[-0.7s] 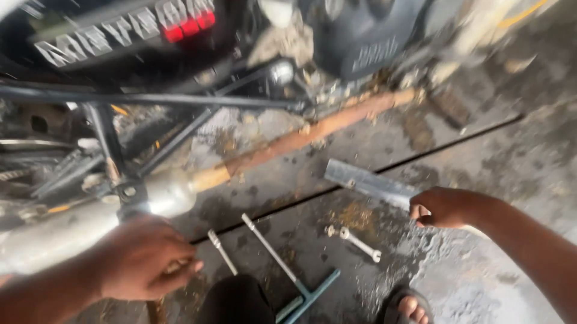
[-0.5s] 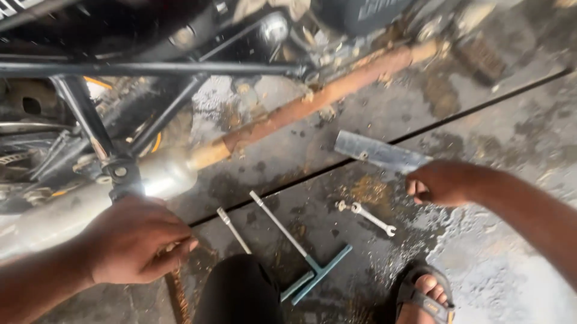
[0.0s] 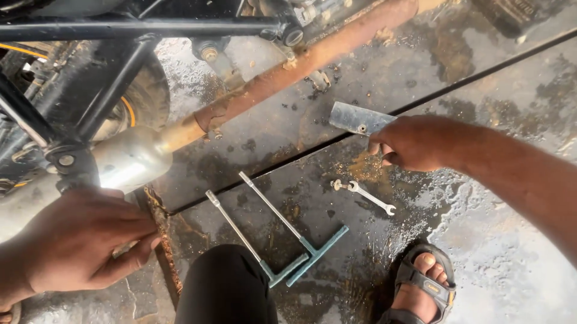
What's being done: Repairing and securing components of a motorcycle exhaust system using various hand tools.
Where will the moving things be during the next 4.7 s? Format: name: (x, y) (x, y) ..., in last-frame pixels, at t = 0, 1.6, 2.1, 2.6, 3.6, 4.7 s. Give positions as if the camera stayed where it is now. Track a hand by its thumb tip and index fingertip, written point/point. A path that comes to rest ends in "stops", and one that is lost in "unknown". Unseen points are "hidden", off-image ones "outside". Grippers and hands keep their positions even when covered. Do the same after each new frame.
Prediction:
green-handled hammer: hidden hidden hidden (463, 154) (364, 237) (263, 154)
small silver open-end wrench: hidden hidden hidden (498, 169) (374, 192) (374, 192)
left hand: (147, 245)/(144, 241) (158, 228)/(151, 226) (143, 235)/(146, 227) (145, 230)/(144, 224) (145, 231)/(141, 228) (172, 217)/(160, 219)

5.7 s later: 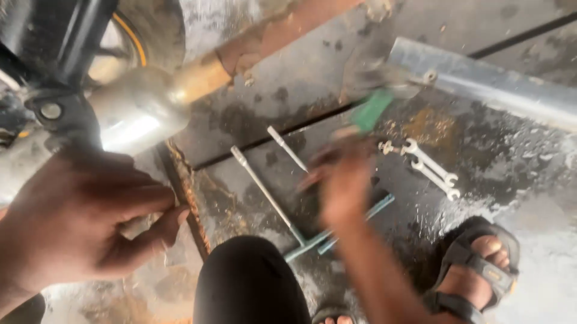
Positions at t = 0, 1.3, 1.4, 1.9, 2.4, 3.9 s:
green-handled hammer: (365, 121) (346, 139) (368, 124) (294, 140) (285, 154) (149, 163)
left hand: (176, 219)/(164, 222) (177, 216)/(162, 224) (176, 211)/(159, 221) (175, 214)/(150, 226) (11, 205)/(16, 202) outside/(17, 146)
right hand: (320, 137)/(314, 142) (333, 138)/(327, 150) (352, 137)/(341, 142) (292, 158)/(290, 163) (276, 167)/(283, 175) (133, 185)/(167, 180)

